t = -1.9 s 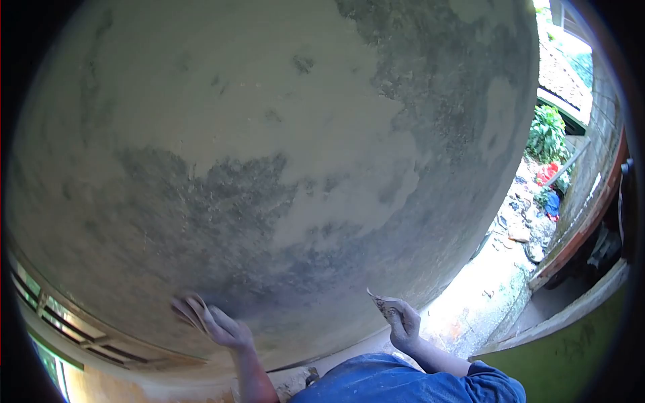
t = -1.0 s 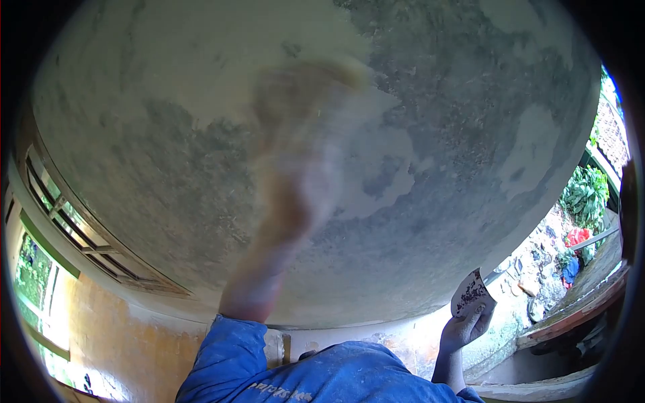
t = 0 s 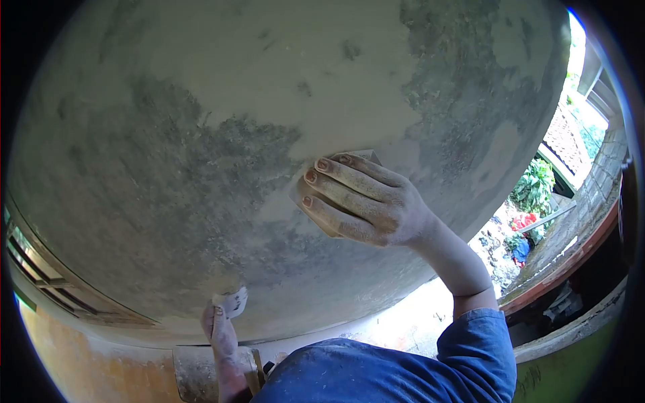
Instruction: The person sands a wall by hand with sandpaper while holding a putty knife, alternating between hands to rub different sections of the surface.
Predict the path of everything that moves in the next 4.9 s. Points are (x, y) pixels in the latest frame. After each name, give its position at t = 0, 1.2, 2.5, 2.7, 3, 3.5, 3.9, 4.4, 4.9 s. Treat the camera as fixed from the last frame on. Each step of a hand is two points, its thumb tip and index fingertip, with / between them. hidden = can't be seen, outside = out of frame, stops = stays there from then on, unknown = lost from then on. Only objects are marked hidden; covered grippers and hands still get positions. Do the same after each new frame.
worn dusty sandpaper piece: (230, 302) (208, 296) stops
worn sandpaper piece with dark patches: (338, 191) (393, 130) (378, 143) (365, 160) (363, 157) (333, 175) (381, 134) (332, 170) (360, 145)
left hand: (217, 306)/(220, 293) (190, 295)/(193, 285) (189, 297)/(190, 284) stops
right hand: (337, 196)/(329, 177) (361, 172)/(359, 148) (359, 168)/(355, 151) (347, 191)/(341, 176) (351, 189)/(347, 167) (350, 174)/(352, 152) (360, 162)/(369, 142) (332, 179)/(330, 164) (362, 153)/(362, 139)

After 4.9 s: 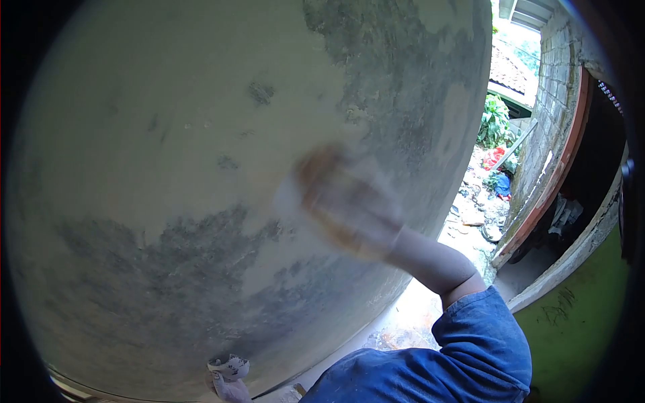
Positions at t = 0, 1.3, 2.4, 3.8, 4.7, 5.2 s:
worn dusty sandpaper piece: (229, 367) (229, 368) (229, 368) (230, 367) (232, 371) (140, 395)
worn sandpaper piece with dark patches: (310, 191) (293, 237) (300, 220) (344, 148) (308, 252) (398, 290)
left hand: (211, 373)/(205, 360) (210, 374)/(205, 361) (210, 374)/(208, 363) (211, 373)/(208, 360) (212, 373)/(206, 360) (141, 390)/(113, 383)
right hand: (316, 196)/(309, 188) (306, 245)/(304, 226) (309, 222)/(306, 198) (319, 201)/(319, 178) (313, 266)/(314, 252) (399, 291)/(394, 285)

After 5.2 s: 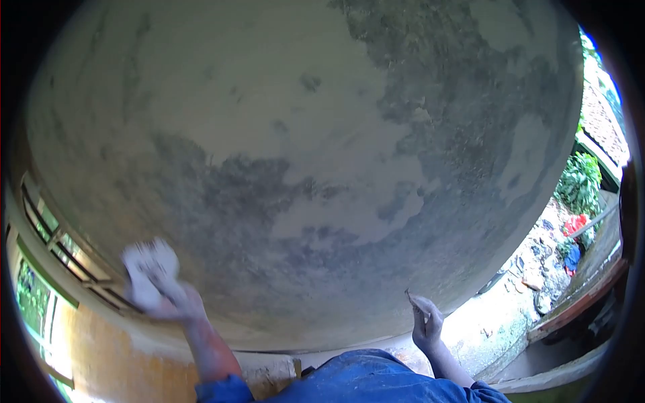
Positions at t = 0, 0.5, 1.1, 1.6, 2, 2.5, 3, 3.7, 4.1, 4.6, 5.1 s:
worn dusty sandpaper piece: (151, 270) (387, 199) (327, 126) (242, 106) (351, 167) (280, 134) (366, 201) (279, 141) (363, 184) (353, 177) (299, 162)
worn sandpaper piece with dark patches: (416, 304) (449, 316) (469, 307) (468, 306) (463, 307) (464, 308) (464, 309) (460, 310) (461, 311) (464, 310) (459, 305)
left hand: (154, 266)/(136, 253) (380, 183)/(400, 144) (361, 178)/(387, 142) (311, 129)/(292, 80) (332, 157)/(354, 120) (327, 166)/(343, 128) (355, 189)/(380, 154) (318, 162)/(333, 123) (345, 177)/(377, 142) (344, 174)/(360, 138) (321, 173)/(346, 136)
right hand: (417, 306)/(415, 297) (452, 317)/(449, 310) (471, 311)/(470, 304) (470, 311)/(470, 301) (465, 312)/(464, 303) (466, 311)/(465, 303) (464, 313)/(465, 306) (462, 312)/(462, 307) (462, 313)/(462, 309) (465, 311)/(465, 308) (460, 306)/(459, 302)

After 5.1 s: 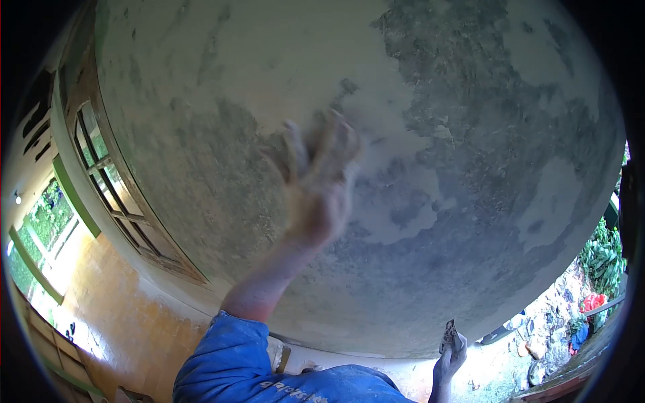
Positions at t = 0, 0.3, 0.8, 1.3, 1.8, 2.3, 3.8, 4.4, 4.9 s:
worn dusty sandpaper piece: (331, 149) (342, 151) (317, 149) (327, 148) (364, 195) (336, 160) (330, 159) (312, 141) (326, 153)
left hand: (348, 165)/(371, 136) (341, 161)/(359, 129) (336, 172)/(357, 144) (343, 174)/(369, 149) (352, 189)/(381, 169) (331, 163)/(347, 132) (329, 163)/(355, 137) (324, 156)/(349, 130) (337, 165)/(364, 142)

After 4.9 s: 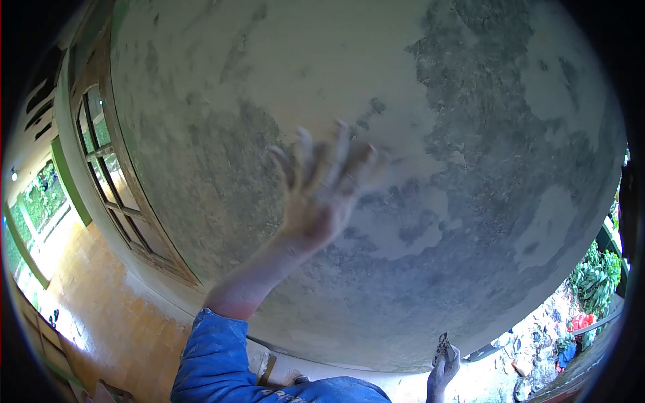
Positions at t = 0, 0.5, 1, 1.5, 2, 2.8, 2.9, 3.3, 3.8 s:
worn dusty sandpaper piece: (346, 167) (373, 206) (343, 168) (325, 141) (384, 158) (399, 183) (396, 177) (383, 151) (391, 158)
left hand: (353, 180)/(385, 160) (360, 193)/(388, 176) (346, 178)/(369, 150) (345, 165)/(366, 136) (382, 176)/(412, 157) (393, 185)/(421, 176) unknown

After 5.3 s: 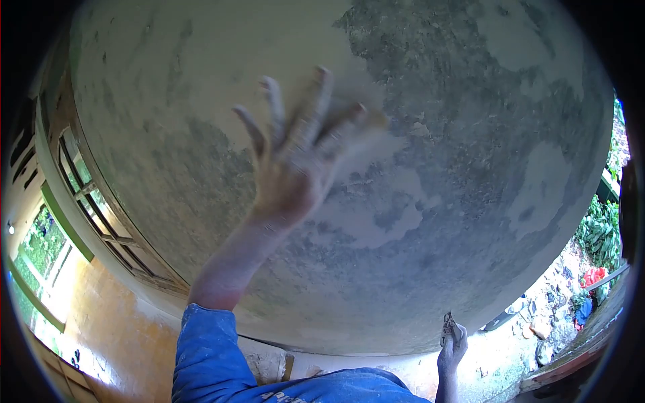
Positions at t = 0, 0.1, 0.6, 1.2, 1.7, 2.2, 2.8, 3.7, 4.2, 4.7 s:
worn dusty sandpaper piece: (343, 126) (352, 141) (324, 115) (335, 129) (344, 139) (354, 149) (337, 129) (309, 107) (345, 134) (356, 145)
left hand: (339, 144)/(373, 122) (339, 146)/(374, 122) (331, 142)/(362, 115) (339, 149)/(362, 118) unknown

